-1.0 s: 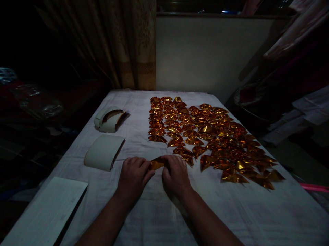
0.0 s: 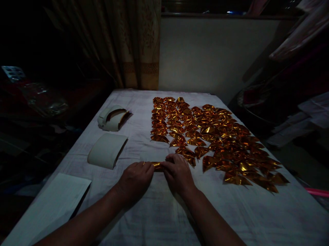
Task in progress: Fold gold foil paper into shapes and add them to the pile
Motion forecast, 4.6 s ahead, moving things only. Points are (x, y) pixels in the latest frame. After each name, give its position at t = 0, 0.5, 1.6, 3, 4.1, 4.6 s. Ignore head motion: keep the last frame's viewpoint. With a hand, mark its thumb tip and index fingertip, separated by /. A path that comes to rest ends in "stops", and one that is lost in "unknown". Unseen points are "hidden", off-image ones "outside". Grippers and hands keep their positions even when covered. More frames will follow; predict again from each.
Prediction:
left hand: (149, 170)/(153, 170) (149, 181)/(157, 173) (150, 182)/(158, 172) (150, 181)/(157, 172) (150, 178)/(156, 172) (145, 173)/(149, 163)
right hand: (166, 168)/(159, 164) (161, 174)/(160, 175) (162, 169)/(163, 172) (160, 168)/(162, 169) (162, 172)/(159, 171) (159, 176)/(157, 171)

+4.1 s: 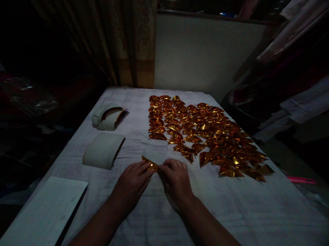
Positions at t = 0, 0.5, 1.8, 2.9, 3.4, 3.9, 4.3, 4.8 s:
left hand: (150, 177)/(155, 170) (145, 171)/(148, 161) (151, 170)/(151, 172) (150, 164)/(148, 167) (150, 164)/(147, 166) (148, 163)/(147, 167) (162, 179)/(164, 162) (146, 182)/(150, 164)
right hand: (161, 169)/(158, 169) (158, 174)/(156, 169) (165, 170)/(162, 168) (167, 163)/(167, 167) (157, 173)/(154, 159) (160, 178)/(161, 160) stops

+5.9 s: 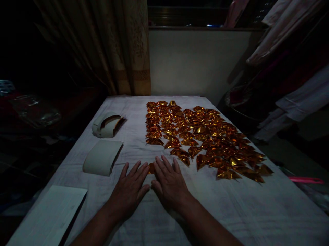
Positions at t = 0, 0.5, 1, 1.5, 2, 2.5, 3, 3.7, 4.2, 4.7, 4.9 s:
gold foil paper sheet: (152, 168) (156, 168) (157, 168) (156, 175) (155, 176) (154, 172) stops
left hand: (148, 186)/(150, 167) (148, 177)/(151, 167) (150, 172)/(152, 163) (152, 173)/(153, 170) (148, 175)/(155, 173) (148, 179)/(149, 173) (148, 179)/(148, 178) (150, 185)/(150, 177) stops
right hand: (151, 181)/(152, 163) (161, 180)/(162, 165) (166, 178)/(164, 168) (165, 179)/(162, 177) (164, 179)/(159, 178) (158, 181)/(155, 183) (159, 187)/(154, 185) (156, 179)/(156, 182) (156, 180)/(157, 182) stops

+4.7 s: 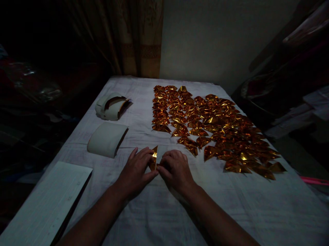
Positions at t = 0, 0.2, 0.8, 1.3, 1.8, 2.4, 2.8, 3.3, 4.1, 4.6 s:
left hand: (154, 171)/(155, 163) (154, 171)/(155, 163) (154, 172)/(155, 164) (153, 172)/(156, 164) (153, 172)/(156, 163) (144, 167)/(155, 159) (144, 165)/(157, 156) (146, 160)/(148, 161) (154, 169)/(155, 163) (160, 168)/(156, 163)
right hand: (159, 166)/(161, 166) (158, 166)/(161, 165) (160, 165)/(163, 163) (162, 163)/(163, 163) (166, 159)/(163, 157) (172, 157)/(162, 149) (170, 161)/(162, 150) (171, 160)/(165, 158) (164, 170)/(162, 170) (163, 166)/(162, 165)

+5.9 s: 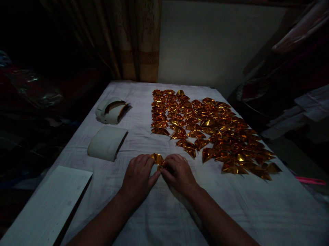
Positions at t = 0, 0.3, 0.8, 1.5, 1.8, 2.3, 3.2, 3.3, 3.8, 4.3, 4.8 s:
left hand: (159, 170)/(156, 164) (158, 171)/(156, 163) (156, 172)/(157, 165) (144, 169)/(150, 165) (146, 166)/(149, 167) (145, 169)/(152, 168) (144, 167)/(144, 171) (144, 167)/(144, 171) (145, 169)/(144, 171) (149, 168)/(152, 168) (151, 164)/(151, 163)
right hand: (162, 169)/(164, 170) (165, 167)/(165, 168) (163, 169)/(164, 169) (160, 177)/(159, 170) (160, 177)/(160, 171) (160, 178)/(159, 169) (162, 174)/(157, 171) (162, 174)/(158, 172) (161, 171)/(159, 172) (162, 173)/(158, 170) (166, 164)/(165, 166)

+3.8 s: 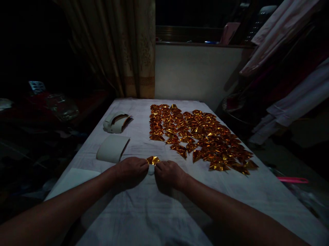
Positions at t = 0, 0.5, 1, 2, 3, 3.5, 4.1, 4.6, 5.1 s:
left hand: (145, 169)/(144, 171) (148, 167)/(151, 167) (150, 164)/(150, 164) (147, 160)/(148, 161) (156, 171)/(160, 158) (150, 164)/(152, 159) (150, 158)/(150, 158) (148, 158)/(147, 160) (154, 181)/(158, 165)
right hand: (158, 171)/(157, 172) (159, 172)/(156, 170) (162, 164)/(162, 167) (164, 162)/(161, 159) (158, 171)/(158, 158) (159, 169)/(157, 159) (163, 158)/(163, 160) (154, 176)/(154, 161) (158, 174)/(159, 159)

